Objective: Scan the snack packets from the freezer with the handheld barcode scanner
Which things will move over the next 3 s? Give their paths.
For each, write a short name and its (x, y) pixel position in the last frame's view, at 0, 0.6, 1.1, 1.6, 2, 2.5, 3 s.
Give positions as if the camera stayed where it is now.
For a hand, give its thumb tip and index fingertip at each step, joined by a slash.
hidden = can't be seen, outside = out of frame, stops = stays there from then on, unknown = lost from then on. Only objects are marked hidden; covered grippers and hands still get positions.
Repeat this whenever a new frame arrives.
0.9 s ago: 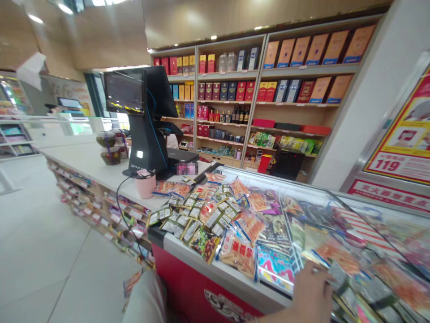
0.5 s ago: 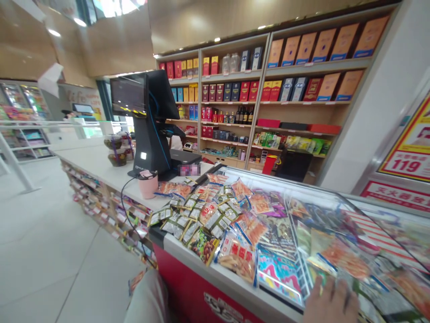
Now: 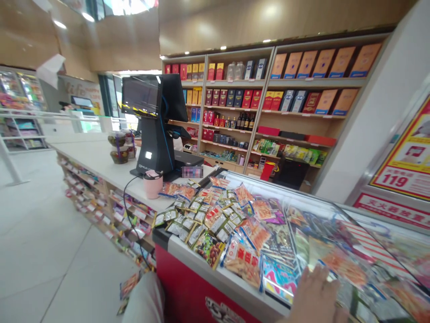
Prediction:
black and yellow barcode scanner: hidden (308, 238) (250, 213) (248, 215) (247, 215) (247, 217) (250, 215)
small green and white snack packet: (165, 217) (168, 214) (198, 200) (216, 187) stops
left hand: (347, 315)/(338, 279) (169, 214)/(160, 209) (213, 207)/(208, 200) (224, 188)/(222, 187) (220, 185)/(221, 187) (220, 184)/(221, 185) (219, 183)/(220, 184)

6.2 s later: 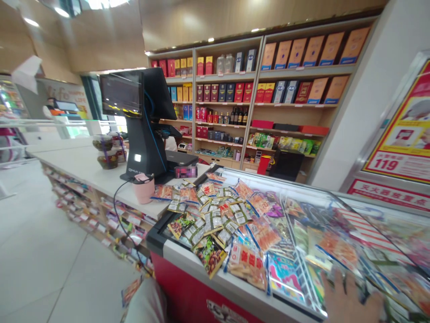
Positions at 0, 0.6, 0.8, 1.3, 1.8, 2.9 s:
black and yellow barcode scanner: hidden hidden (305, 210) (246, 209) stops
small green and white snack packet: hidden hidden hidden (201, 199) (203, 186) (213, 182)
left hand: outside/(383, 291) (243, 189)/(240, 178) (219, 182)/(218, 174) (203, 204)/(201, 191) (205, 187)/(201, 187) (217, 189)/(212, 177)

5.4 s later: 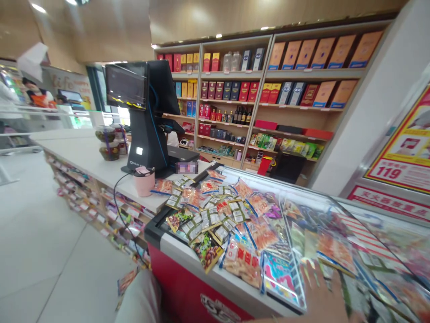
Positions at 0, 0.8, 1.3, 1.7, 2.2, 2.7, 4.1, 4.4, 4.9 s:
black and yellow barcode scanner: hidden hidden hidden hidden (253, 199) (239, 210) (237, 214) stops
orange snack packet with blue edges: (192, 196) (192, 196) (192, 196) (192, 196) (192, 196) (191, 195) (209, 181) stops
left hand: (371, 320)/(336, 272) (363, 319)/(340, 274) (342, 294)/(328, 264) (259, 213)/(263, 202) (199, 191)/(189, 183) (193, 198)/(182, 190) (214, 186)/(209, 178) stops

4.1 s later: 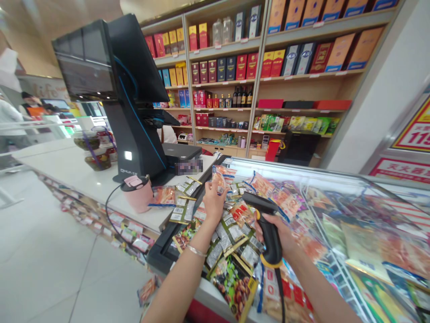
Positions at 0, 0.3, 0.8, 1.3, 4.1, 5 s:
black and yellow barcode scanner: (268, 230) (269, 230) (269, 230) (312, 225) hidden (290, 211)
orange snack packet with blue edges: (219, 183) (219, 183) (219, 182) (227, 179) (381, 285) (381, 285)
left hand: (226, 189)/(218, 179) (226, 188)/(218, 180) (226, 189)/(218, 180) (234, 185)/(226, 176) (314, 234)/(300, 206) (222, 189)/(223, 190)
right hand: (263, 215)/(258, 221) (263, 215)/(257, 219) (264, 215)/(257, 219) (314, 212)/(296, 214) unknown

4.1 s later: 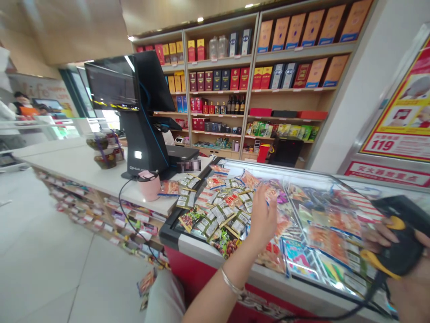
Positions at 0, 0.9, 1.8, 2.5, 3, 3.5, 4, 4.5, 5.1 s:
black and yellow barcode scanner: hidden (266, 193) (264, 195) (264, 196) (252, 206) (252, 205) (254, 204) (274, 190) (381, 229)
small green and white snack packet: hidden hidden (214, 194) (212, 185) hidden hidden hidden (212, 182) (301, 214)
left hand: (273, 198)/(269, 185) (218, 181)/(219, 183) (219, 197)/(211, 198) (211, 181)/(210, 181) unknown

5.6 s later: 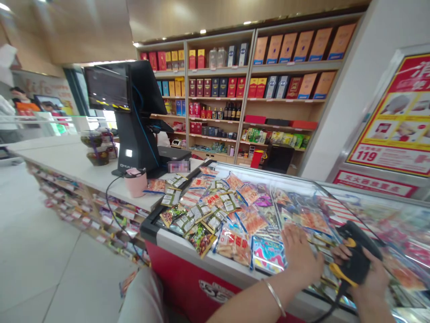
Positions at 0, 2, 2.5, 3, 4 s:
black and yellow barcode scanner: (356, 255) hidden (258, 191) (239, 199) hidden
small green and white snack packet: (316, 244) (332, 253) (332, 253) (332, 253) hidden
orange snack packet with red label: (200, 182) (200, 182) (200, 182) (199, 182) (203, 173)
left hand: (324, 253)/(301, 228) (283, 197)/(272, 186) (211, 184)/(208, 180) (200, 184)/(194, 180) (204, 182)/(203, 181)

